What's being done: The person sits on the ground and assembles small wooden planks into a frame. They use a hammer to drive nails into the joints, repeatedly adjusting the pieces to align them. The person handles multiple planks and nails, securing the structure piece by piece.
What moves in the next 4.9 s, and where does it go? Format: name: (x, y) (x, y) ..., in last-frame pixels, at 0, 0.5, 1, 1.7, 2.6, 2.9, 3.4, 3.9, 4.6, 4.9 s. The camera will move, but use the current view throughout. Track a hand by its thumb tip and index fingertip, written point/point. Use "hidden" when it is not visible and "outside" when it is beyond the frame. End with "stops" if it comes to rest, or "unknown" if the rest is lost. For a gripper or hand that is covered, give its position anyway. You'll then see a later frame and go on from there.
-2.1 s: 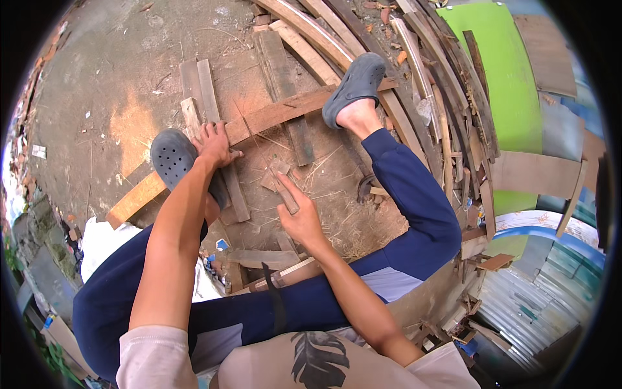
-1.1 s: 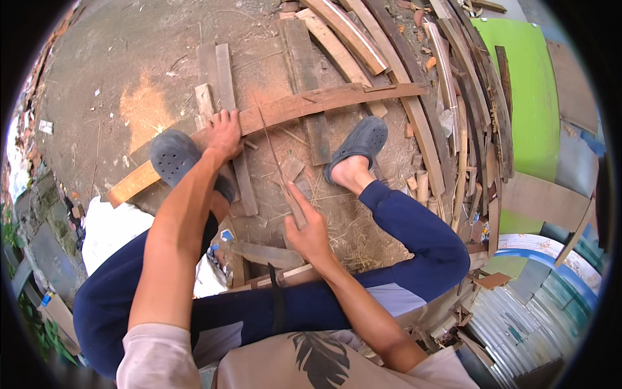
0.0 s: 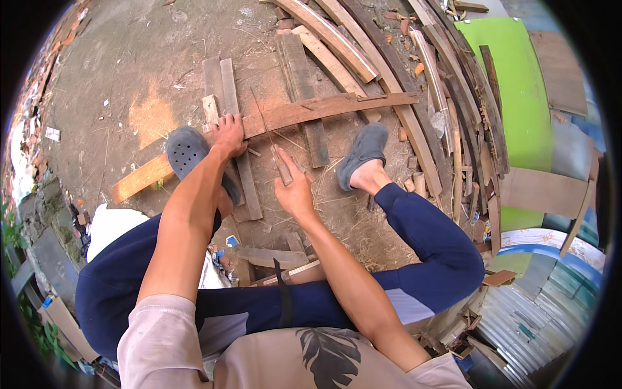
hand saw with wooden handle: (272, 144) (272, 141) (274, 141) (279, 157) (276, 141) (276, 178) (308, 186) (305, 207) (283, 167) (275, 150)
left hand: (245, 144)/(238, 118) (260, 143)/(238, 115) stops
right hand: (280, 181)/(283, 154) (281, 180)/(283, 149) (282, 177)/(283, 145) (282, 195)/(287, 160) (280, 173)/(285, 143) (282, 219)/(288, 183) (325, 237)/(329, 205) (320, 255)/(322, 222) (290, 206)/(294, 173) (279, 181)/(284, 153)

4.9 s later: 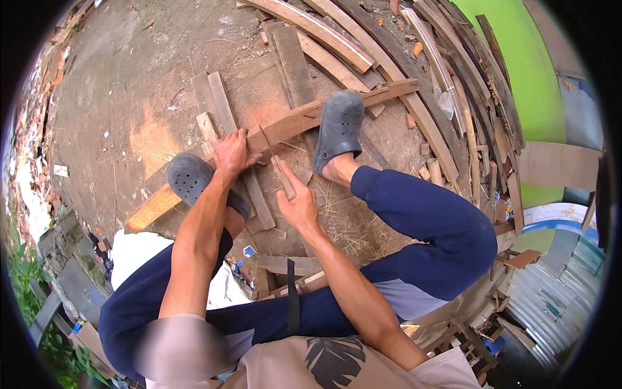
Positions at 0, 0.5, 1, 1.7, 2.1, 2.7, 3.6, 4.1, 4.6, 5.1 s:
hand saw with wooden handle: (275, 160) (276, 163) (286, 181) (276, 159) (278, 162) (285, 191) (362, 220) (312, 268) (311, 256) (322, 188)
reddish-brown wooden plank: (259, 140) (261, 140) (260, 140) (261, 140) (259, 139) (258, 141) (171, 160) (122, 156) (135, 193) (183, 215)
left hand: (259, 155)/(244, 132) (259, 154)/(245, 131) (257, 155)/(245, 131) (257, 155)/(246, 131) (259, 156)/(247, 131) (258, 155)/(246, 130) (218, 137)/(203, 106) (129, 107)/(88, 86) (14, 184)/(18, 185) (68, 220)/(72, 222)
right hand: (284, 191)/(285, 162) (287, 198)/(287, 165) (300, 227)/(299, 194) (284, 193)/(285, 163) (290, 197)/(290, 166) (309, 228)/(306, 190) (363, 232)/(370, 204) (329, 241)/(332, 212) (322, 235)/(325, 207) (336, 139)/(330, 148)

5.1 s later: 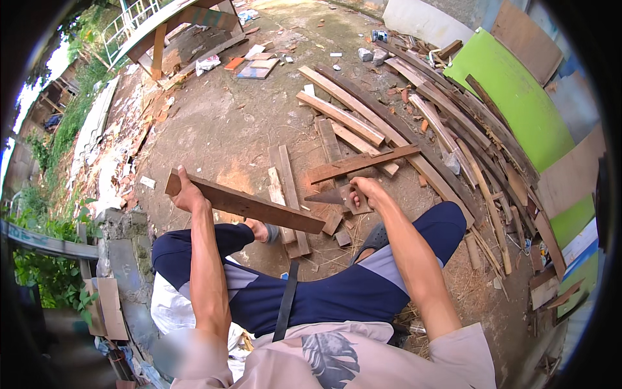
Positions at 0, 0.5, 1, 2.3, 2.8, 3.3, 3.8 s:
hand saw with wooden handle: (335, 196) (331, 202) (328, 200) (338, 228) stops
reddish-brown wooden plank: (248, 205) (263, 211) (265, 219) (285, 222) (288, 218) (311, 198) (317, 191)
notched brown wood offcut: (363, 162) (363, 162) (363, 162) (363, 162) (367, 162) (401, 184) (456, 115)
left hand: (182, 167)/(176, 177) (183, 183)/(188, 193) (184, 192)/(192, 203) (241, 179)/(237, 186) (248, 175)/(244, 181) (285, 143)/(276, 147) (297, 137)/(290, 142)
right hand: (352, 180)/(349, 188) (346, 211)/(352, 211) (340, 211)/(346, 211) (350, 172)/(353, 180) (349, 172)/(360, 181) (388, 208)/(405, 207) (467, 140)/(478, 132)

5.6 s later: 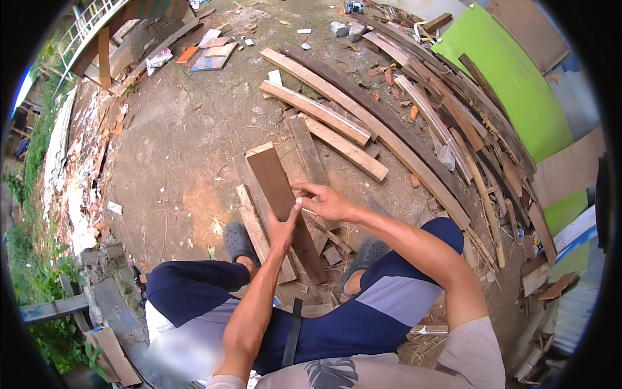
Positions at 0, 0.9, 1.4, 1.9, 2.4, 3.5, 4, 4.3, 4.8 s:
hand saw with wooden handle: (330, 236) (330, 236) (330, 236) (334, 202) (342, 180) stops
reddish-brown wooden plank: (285, 206) (274, 203) (261, 217) (262, 217) (283, 199) (275, 160) (267, 125) stops
light wooden beam with white stripe: (318, 112) (313, 110) (315, 114) (315, 114) (315, 114) (313, 112) (335, 125) stops
wide weathered gray plank: (312, 163) (312, 163) (312, 163) (312, 163) (312, 163) (312, 163) (313, 164) (293, 176) (286, 191)
left hand: (297, 206)/(281, 198) (263, 147)/(251, 165) (253, 167)/(238, 179) (247, 166)/(236, 181) (274, 149)/(259, 161) (310, 210)/(297, 204) (337, 190)/(304, 185) (299, 195)/(289, 192) (301, 219)/(277, 213)
right hand: (296, 206)/(295, 186) (354, 147)/(361, 132) (336, 244)/(351, 236) (366, 227)/(365, 222) (364, 201)/(369, 196) (349, 152)/(358, 135) (363, 160)/(383, 148) (365, 147)/(383, 137) (357, 152)/(378, 150)

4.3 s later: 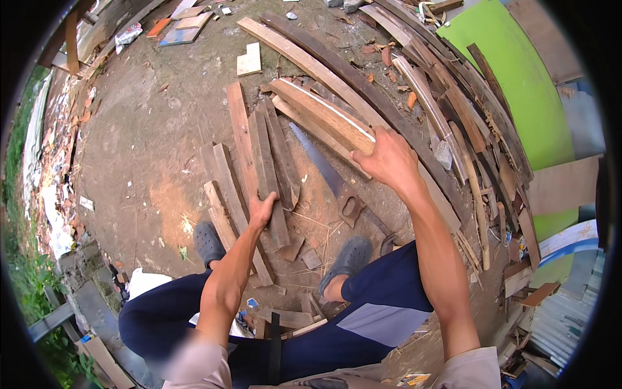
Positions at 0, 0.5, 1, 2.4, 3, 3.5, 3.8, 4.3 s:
light wooden beam with white stripe: (326, 117) (324, 119) (321, 122) (309, 129) (287, 243) (256, 230) (250, 233) (248, 232)
wide weathered gray plank: (267, 178) (259, 197) (262, 206) stops
thin dark wooden slat: (283, 154) (283, 154) (272, 150) (148, 254) stops
left hand: (275, 195)/(264, 190) (278, 222)/(251, 215) (286, 181)/(265, 172) (212, 237)/(191, 223) (283, 250)/(291, 214) (263, 233)/(276, 209) (251, 238)/(262, 215) (251, 240)/(258, 221)
right hand: (357, 157)/(380, 143) (347, 162)/(371, 158) (342, 172)/(366, 165) (338, 149)/(356, 136) (350, 260)/(348, 222) (393, 239)/(403, 228) (393, 252)/(396, 241) (399, 249)/(404, 245)

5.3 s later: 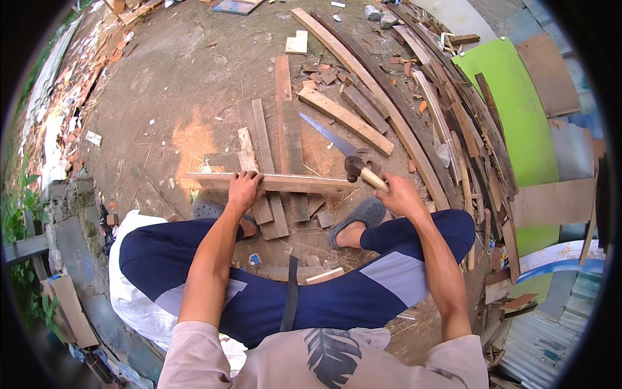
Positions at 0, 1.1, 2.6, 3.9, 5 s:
light wooden beam with white stripe: (267, 183) (278, 191) (281, 192) hidden (284, 192)
claw hammer with wooden handle: (369, 176) (333, 184) (284, 179) (295, 175) (312, 184)
left hand: (262, 193)/(261, 178) (278, 200)/(264, 175) (279, 214)/(266, 178) unknown
right hand: (378, 194)/(384, 183) (350, 184)/(347, 177) (276, 180)/(284, 182) (289, 144)/(293, 152) (325, 156)/(327, 164)

